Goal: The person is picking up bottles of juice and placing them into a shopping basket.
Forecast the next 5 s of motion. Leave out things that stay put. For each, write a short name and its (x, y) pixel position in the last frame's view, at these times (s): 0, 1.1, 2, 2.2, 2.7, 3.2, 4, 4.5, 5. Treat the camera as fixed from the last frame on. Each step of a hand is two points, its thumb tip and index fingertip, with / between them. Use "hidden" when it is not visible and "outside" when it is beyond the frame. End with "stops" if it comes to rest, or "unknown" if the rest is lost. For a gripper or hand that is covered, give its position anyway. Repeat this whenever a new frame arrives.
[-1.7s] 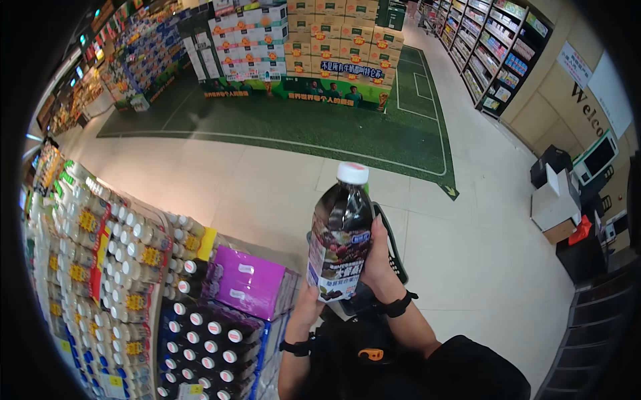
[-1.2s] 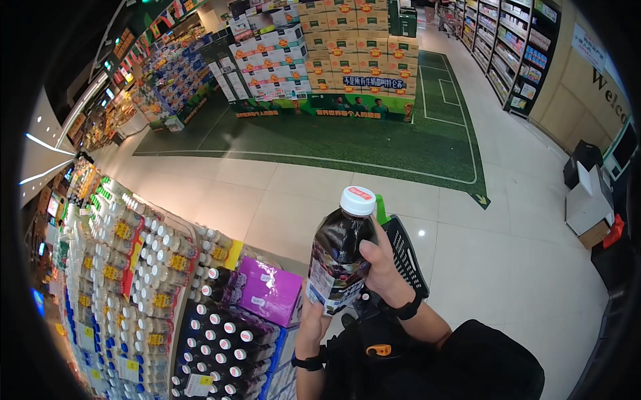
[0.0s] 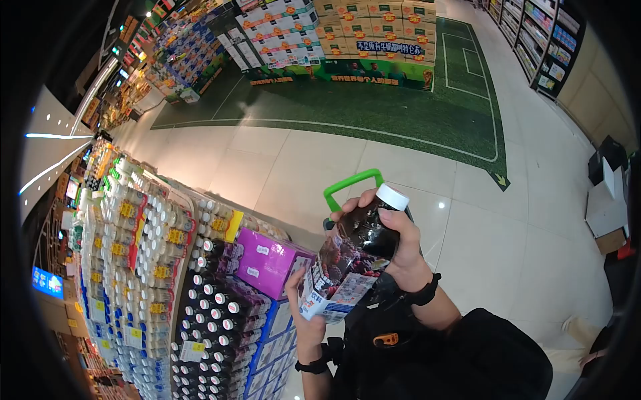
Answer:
dark juice bottle with white cap: (353, 256) (366, 271) (392, 210) (387, 207) (380, 246) (382, 246) (388, 245) (385, 248) (382, 251)
left hand: (327, 312)/(301, 267) (294, 325)/(304, 288) (349, 296)/(344, 294) (350, 320)/(345, 321) (351, 334)/(344, 333) (351, 338)/(343, 338) (353, 337)/(347, 336) (338, 331)/(336, 331) (247, 290)/(245, 287)
right hand: (382, 213)/(363, 201) (400, 232)/(374, 212) (390, 216)/(398, 204) (389, 209)/(396, 198) (385, 249)/(383, 242) (381, 251)/(381, 243) (380, 246)/(389, 242) (374, 242)/(376, 234) (381, 216)/(382, 209)

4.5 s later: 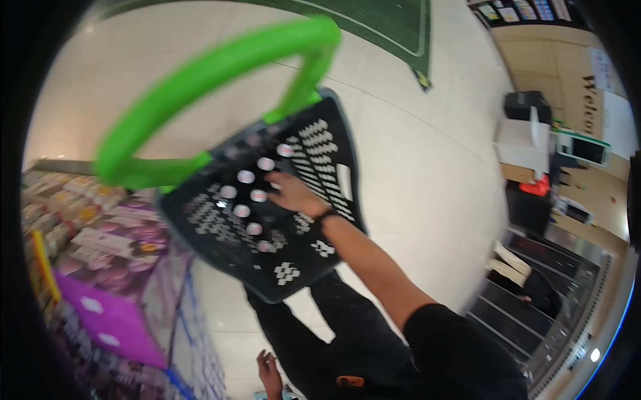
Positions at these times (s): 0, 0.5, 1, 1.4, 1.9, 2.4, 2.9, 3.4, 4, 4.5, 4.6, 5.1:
right hand: (270, 192)/(269, 174) (349, 223)/(348, 194) outside outside unknown

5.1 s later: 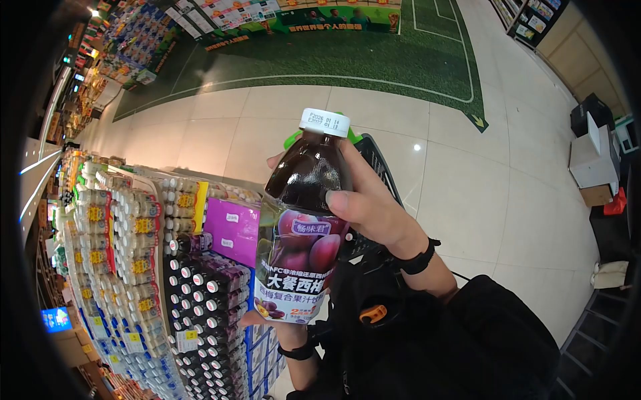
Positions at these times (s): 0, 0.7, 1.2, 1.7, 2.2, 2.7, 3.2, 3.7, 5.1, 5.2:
prune juice bottle with purple label: (303, 222) (298, 220) (308, 223) (319, 216) (338, 211) (307, 209) (339, 169) (360, 187) (370, 192) (370, 192)
left hand: (231, 322)/(270, 249) (304, 318)/(250, 266) (257, 318)/(266, 246) (336, 283)/(272, 262) (259, 272)/(286, 232) (263, 254)/(268, 231) (333, 268)/(327, 265) (347, 293)/(343, 294) (322, 281)/(320, 282) (300, 275)/(298, 275)
right hand: (327, 192)/(299, 130) (301, 198)/(296, 134) (329, 222)/(295, 148) (336, 142)/(312, 142) (393, 174)/(352, 148) (316, 152)/(320, 151) (343, 175)/(345, 164) (364, 191)/(363, 183) (356, 192)/(362, 180) (354, 188)/(360, 177)

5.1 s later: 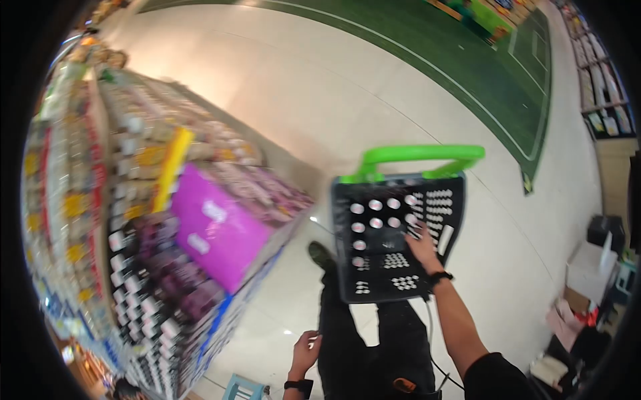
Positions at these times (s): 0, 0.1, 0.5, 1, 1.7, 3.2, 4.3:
prune juice bottle with purple label: (143, 236) (143, 236) (143, 236) (148, 227) outside outside outside
left hand: (321, 335)/(315, 331) (300, 336)/(295, 329) (115, 299)/(104, 287) (134, 233)/(121, 221) unknown
right hand: (405, 233)/(416, 218) (411, 236)/(422, 220) (464, 263)/(471, 241) (514, 348)/(520, 322) unknown

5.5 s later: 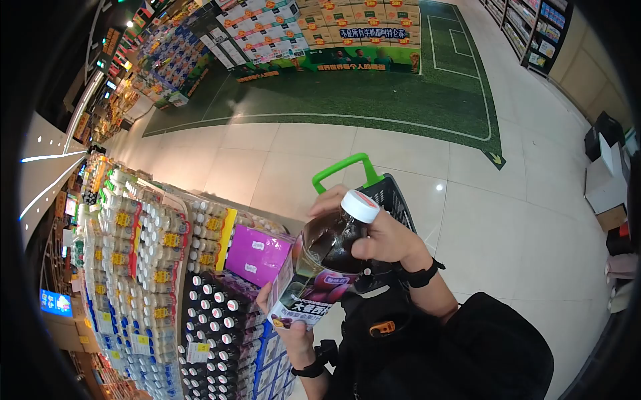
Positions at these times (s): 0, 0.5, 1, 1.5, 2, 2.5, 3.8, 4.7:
prune juice bottle with purple label: (320, 264) (351, 253) (379, 215) (375, 249) (376, 251) (379, 251) (309, 272) hidden
left hand: (300, 321)/(265, 280) (333, 288)/(307, 253) (350, 312)/(345, 312) (357, 332)/(352, 334) (352, 336)/(347, 338) (355, 333)/(348, 334) (237, 298)/(226, 303) (185, 290)/(188, 281)
right hand: (351, 257)/(313, 208) (363, 235)/(368, 212) (375, 214)/(378, 200) (375, 250)/(371, 244) (371, 254)/(367, 247) (373, 254)/(370, 246) (333, 215)/(336, 206) (247, 321)/(236, 276)

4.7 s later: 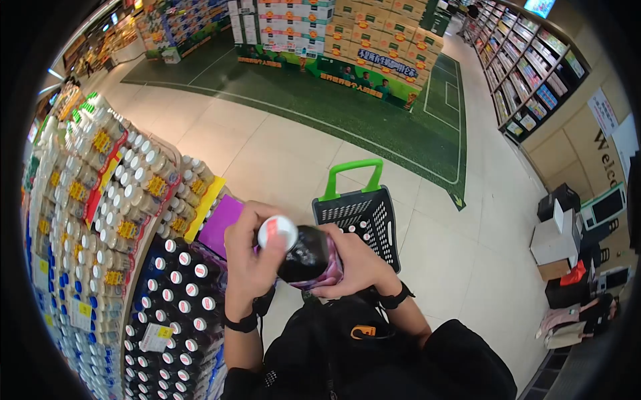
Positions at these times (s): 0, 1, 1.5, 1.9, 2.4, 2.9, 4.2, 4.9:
prune juice bottle with purple label: (306, 255) (413, 259) (449, 231) (468, 207) (486, 203) (466, 201) (357, 240) (354, 245)
left hand: (283, 227)/(279, 218) (349, 305)/(337, 260) (431, 291)/(356, 234) (408, 258)/(380, 233) (415, 241)/(392, 220) (402, 243)/(377, 225) (320, 328)/(316, 332) (319, 335)/(315, 338)
right hand: (318, 285)/(313, 229) (423, 287)/(420, 204) (474, 198)/(441, 180) (476, 191)/(464, 183) (476, 183)/(470, 186) (441, 195)/(440, 195) (362, 251)/(359, 245) (357, 251)/(354, 248)

